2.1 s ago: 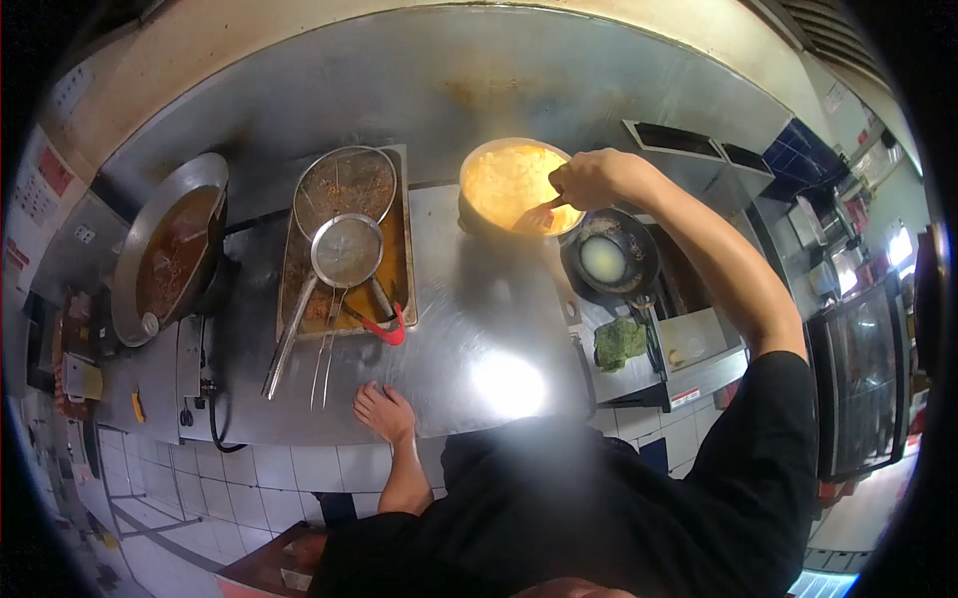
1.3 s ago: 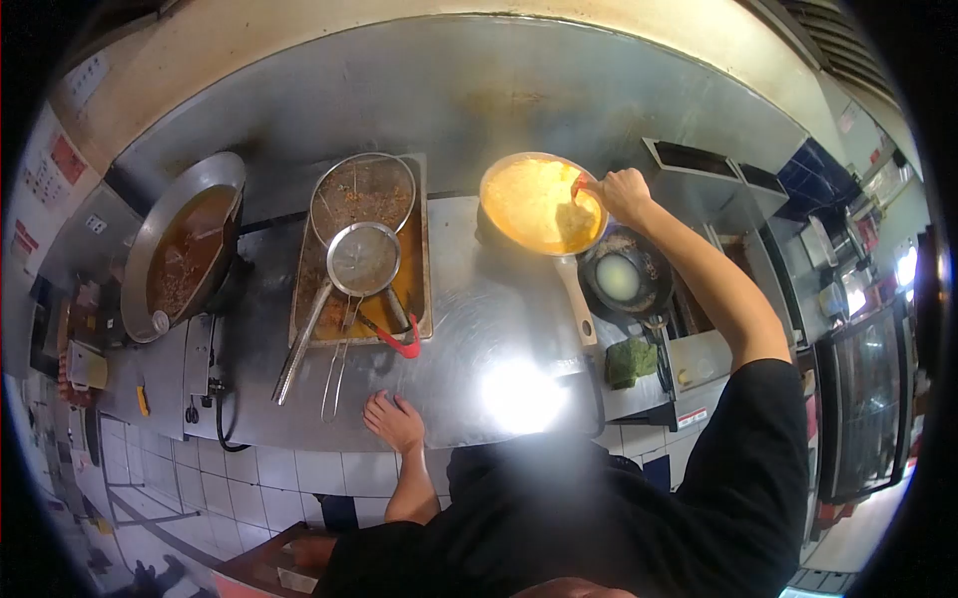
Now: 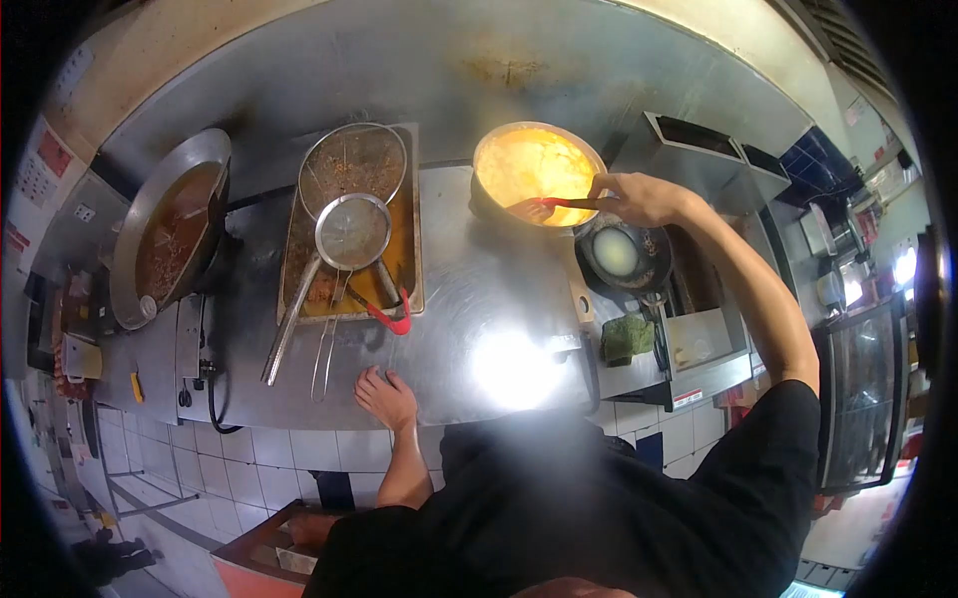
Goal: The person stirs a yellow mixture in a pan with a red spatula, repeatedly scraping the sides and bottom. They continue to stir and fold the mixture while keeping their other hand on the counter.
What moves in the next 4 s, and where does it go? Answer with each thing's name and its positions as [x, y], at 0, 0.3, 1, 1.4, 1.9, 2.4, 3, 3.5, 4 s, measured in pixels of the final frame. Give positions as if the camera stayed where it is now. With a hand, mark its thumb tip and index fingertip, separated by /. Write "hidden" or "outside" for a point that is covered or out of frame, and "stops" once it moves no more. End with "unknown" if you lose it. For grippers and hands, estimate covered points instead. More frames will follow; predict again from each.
red slotted spatula with dark handle: [557, 202] [533, 198] [532, 159] [563, 187] [563, 194] [518, 188] [534, 147] [555, 151] [589, 208]
right hand: [594, 200]/[596, 193] [549, 200]/[561, 199] [553, 173]/[532, 146] [591, 201]/[572, 183] [598, 196]/[597, 190] [538, 196]/[544, 193] [545, 157]/[544, 164] [585, 158]/[589, 157] [623, 206]/[620, 204]

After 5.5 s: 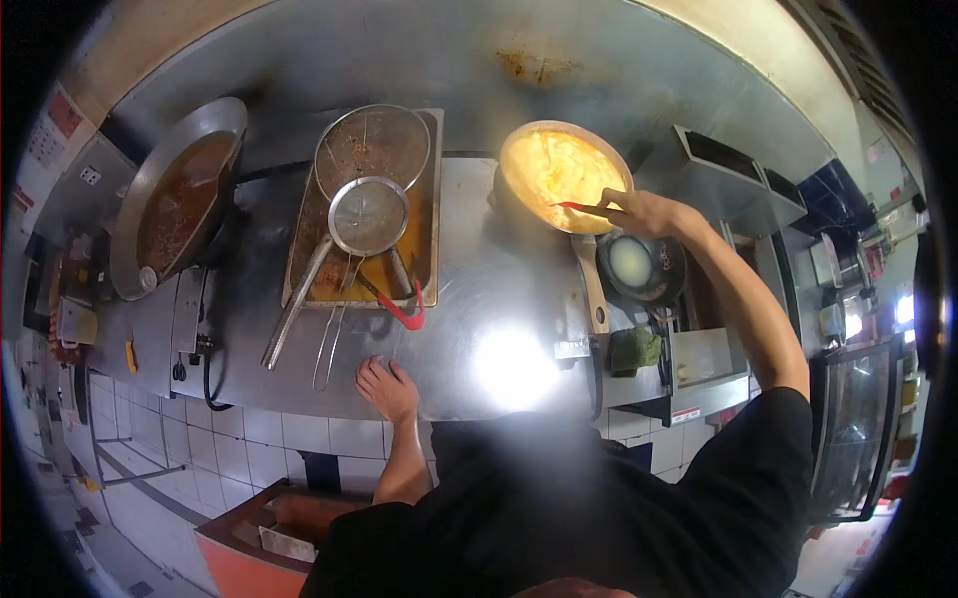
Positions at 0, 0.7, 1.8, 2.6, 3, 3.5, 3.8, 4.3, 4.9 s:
red slotted spatula with dark handle: [578, 206] [593, 220] [590, 170] [603, 197] [607, 213] [610, 166] [582, 145] [555, 167] [633, 189]
right hand: [609, 214]/[602, 203] [628, 222]/[623, 214] [613, 177]/[610, 168] [630, 193]/[634, 185] [626, 208]/[633, 205] [631, 176]/[624, 173] [615, 148]/[602, 145] [592, 171]/[565, 163] [668, 187]/[663, 186]

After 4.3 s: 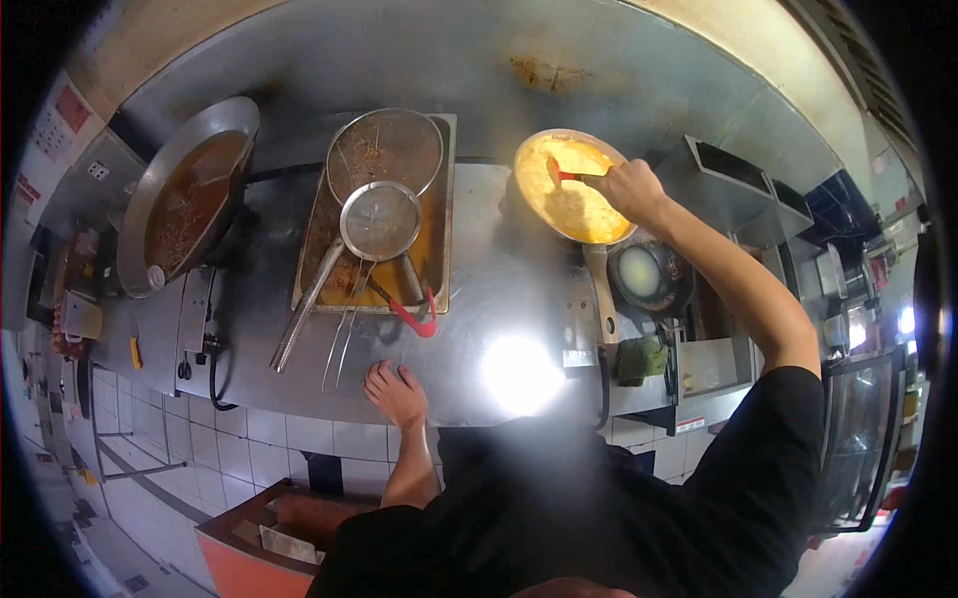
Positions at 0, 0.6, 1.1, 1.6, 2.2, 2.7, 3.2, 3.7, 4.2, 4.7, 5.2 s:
red slotted spatula with dark handle: [569, 176] [646, 201] [605, 224] [555, 181] [578, 159] [591, 193] [619, 210] [588, 225] [565, 172] [599, 203] [618, 210]
right hand: [606, 182]/[579, 173] [681, 200]/[675, 199] [639, 222]/[632, 214] [576, 193]/[574, 193] [588, 176]/[590, 170] [611, 209]/[600, 188] [661, 223]/[649, 213] [623, 235]/[615, 226] [584, 195]/[582, 183] [626, 218]/[613, 202] [659, 215]/[653, 208]

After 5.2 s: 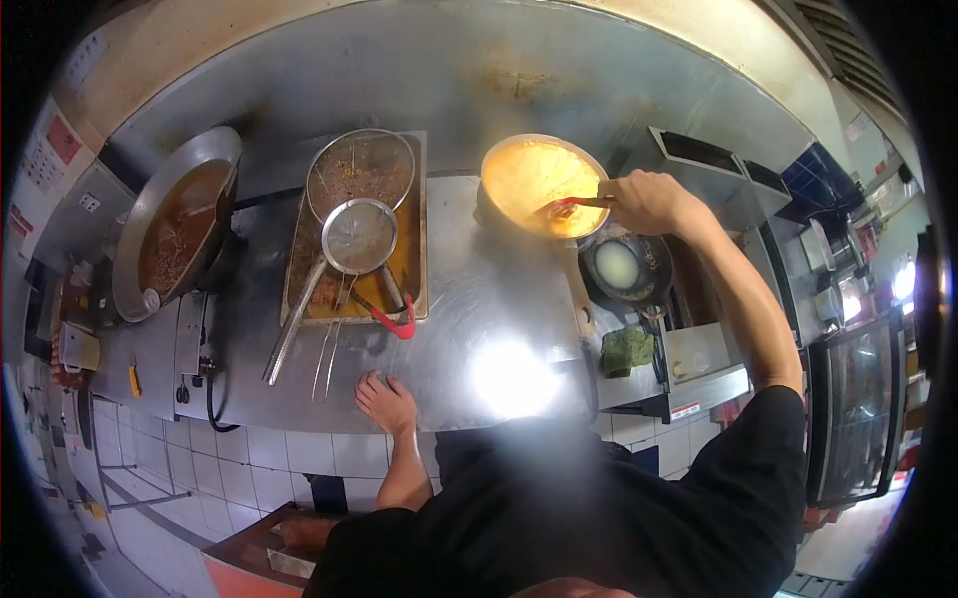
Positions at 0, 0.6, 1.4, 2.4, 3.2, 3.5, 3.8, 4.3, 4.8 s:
red slotted spatula with dark handle: [578, 200] [589, 208] [536, 187] [547, 214] [550, 171] [573, 194] [569, 187] [579, 221] [582, 167]
right hand: [617, 199]/[612, 195] [610, 215]/[608, 211] [560, 195]/[556, 184] [575, 217]/[574, 211] [569, 183]/[559, 171] [598, 194]/[592, 190] [589, 176]/[596, 175] [586, 208]/[587, 201] [607, 171]/[605, 171]

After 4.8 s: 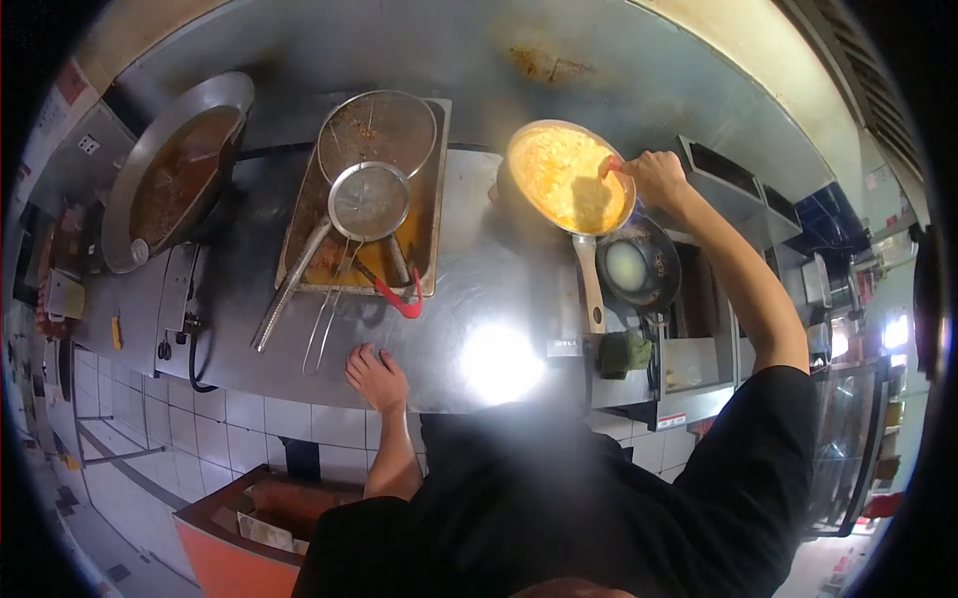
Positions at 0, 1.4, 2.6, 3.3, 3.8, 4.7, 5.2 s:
red slotted spatula with dark handle: [612, 164] [638, 187] [561, 155] [597, 199] [605, 200] [561, 159] [605, 190]
right hand: [637, 173]/[634, 173] [670, 182]/[660, 184] [577, 165]/[572, 156] [624, 203]/[612, 201] [646, 200]/[635, 195] [582, 165]/[584, 168] [632, 191]/[618, 190]

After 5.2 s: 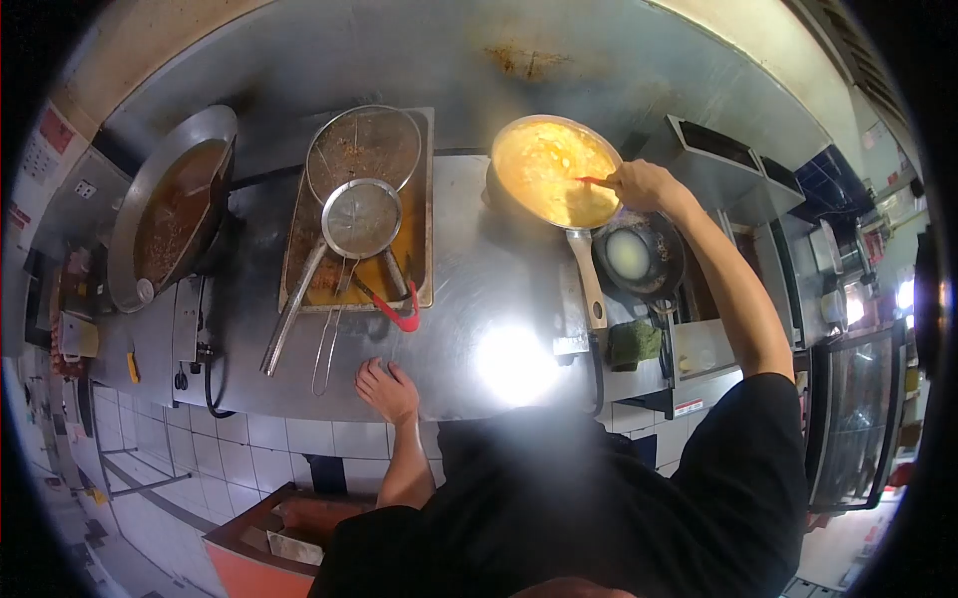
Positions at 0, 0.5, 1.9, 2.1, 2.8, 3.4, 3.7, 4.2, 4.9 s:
red slotted spatula with dark handle: [594, 181] [595, 185] [556, 185] [569, 201] [573, 205] [543, 154] [562, 159] [590, 201] [591, 193]
right hand: [621, 178]/[609, 179] [637, 184]/[620, 182] [580, 192]/[580, 193] [595, 203]/[583, 201] [606, 209]/[599, 201] [558, 169]/[555, 164] [575, 174]/[577, 176] [613, 213]/[612, 210] [609, 182]/[621, 180]

